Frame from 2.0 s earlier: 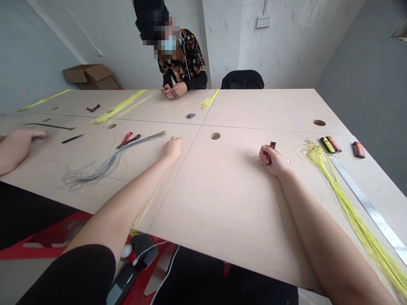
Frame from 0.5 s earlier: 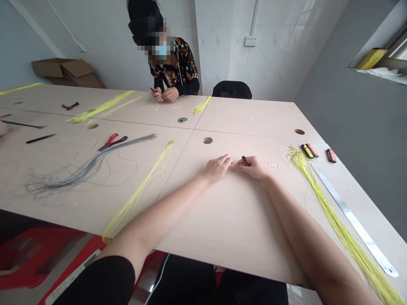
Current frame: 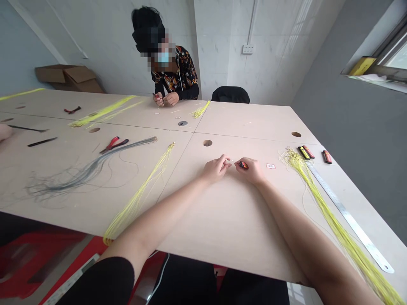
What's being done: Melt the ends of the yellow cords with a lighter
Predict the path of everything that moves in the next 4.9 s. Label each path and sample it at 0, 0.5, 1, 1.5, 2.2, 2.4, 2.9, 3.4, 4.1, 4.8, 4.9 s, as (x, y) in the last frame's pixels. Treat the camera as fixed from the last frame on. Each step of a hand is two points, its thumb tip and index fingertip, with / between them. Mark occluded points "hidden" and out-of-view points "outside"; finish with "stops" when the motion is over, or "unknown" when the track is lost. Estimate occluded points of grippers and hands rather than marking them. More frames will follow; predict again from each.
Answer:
left hand: (230, 164)/(230, 162) (236, 163)/(233, 163) (236, 164)/(234, 163) (234, 166)/(234, 165) (233, 165)/(230, 165) (235, 166)/(230, 168) (238, 170)/(231, 171) (238, 170)/(232, 172) (234, 167)/(232, 170) (234, 168)/(229, 171) (234, 168)/(229, 172)

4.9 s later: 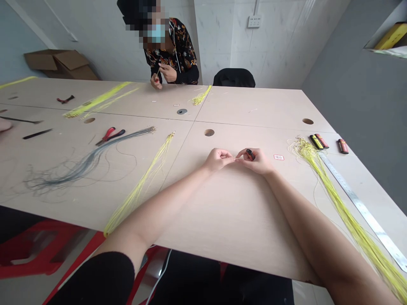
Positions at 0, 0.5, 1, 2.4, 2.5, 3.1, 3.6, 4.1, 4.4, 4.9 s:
left hand: (238, 160)/(232, 164) (235, 158)/(233, 162) (233, 157)/(232, 161) (232, 153)/(230, 159) (232, 154)/(230, 160) (232, 159)/(227, 163) (231, 150)/(233, 148) (239, 161)/(237, 152) (236, 159)/(235, 154) (236, 159)/(231, 159)
right hand: (235, 161)/(238, 160) (235, 160)/(236, 161) (235, 159)/(234, 160) (233, 153)/(235, 155) (234, 152)/(236, 155) (237, 157)/(238, 159) stops

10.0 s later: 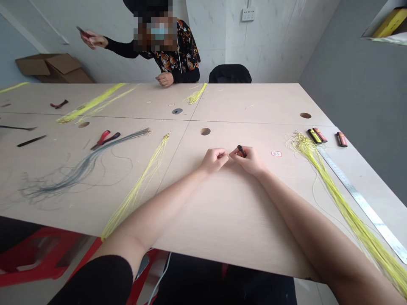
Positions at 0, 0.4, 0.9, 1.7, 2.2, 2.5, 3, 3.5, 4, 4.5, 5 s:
single yellow cord: (229, 155) (229, 155) (229, 155) (230, 153) (225, 148) (230, 152) stops
right hand: (231, 156)/(233, 159) (233, 156)/(233, 158) (233, 157)/(234, 158) (235, 156)/(233, 156) (242, 144)/(246, 152) (235, 148)/(236, 157) (230, 152)/(231, 155) stops

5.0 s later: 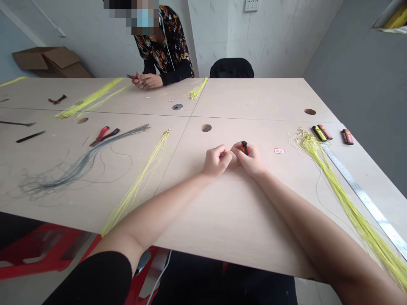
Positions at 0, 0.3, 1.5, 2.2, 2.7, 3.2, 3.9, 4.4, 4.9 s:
red and black lighter: (245, 148) (246, 146) (240, 157) (238, 156) (238, 156) (238, 155) (251, 146) stops
left hand: (230, 154)/(224, 160) (230, 154)/(224, 160) (232, 150)/(226, 159) (231, 150)/(228, 158) (231, 149)/(228, 158) (231, 149)/(228, 157) (232, 151)/(231, 156) (232, 151)/(230, 158) (231, 152)/(229, 159)
right hand: (232, 149)/(233, 152) (233, 148)/(233, 148) (234, 148)/(240, 162) (232, 152)/(239, 160) (232, 152)/(239, 160) (232, 151)/(238, 160) (239, 149)/(239, 149) (234, 151)/(235, 149) (234, 149)/(236, 152)

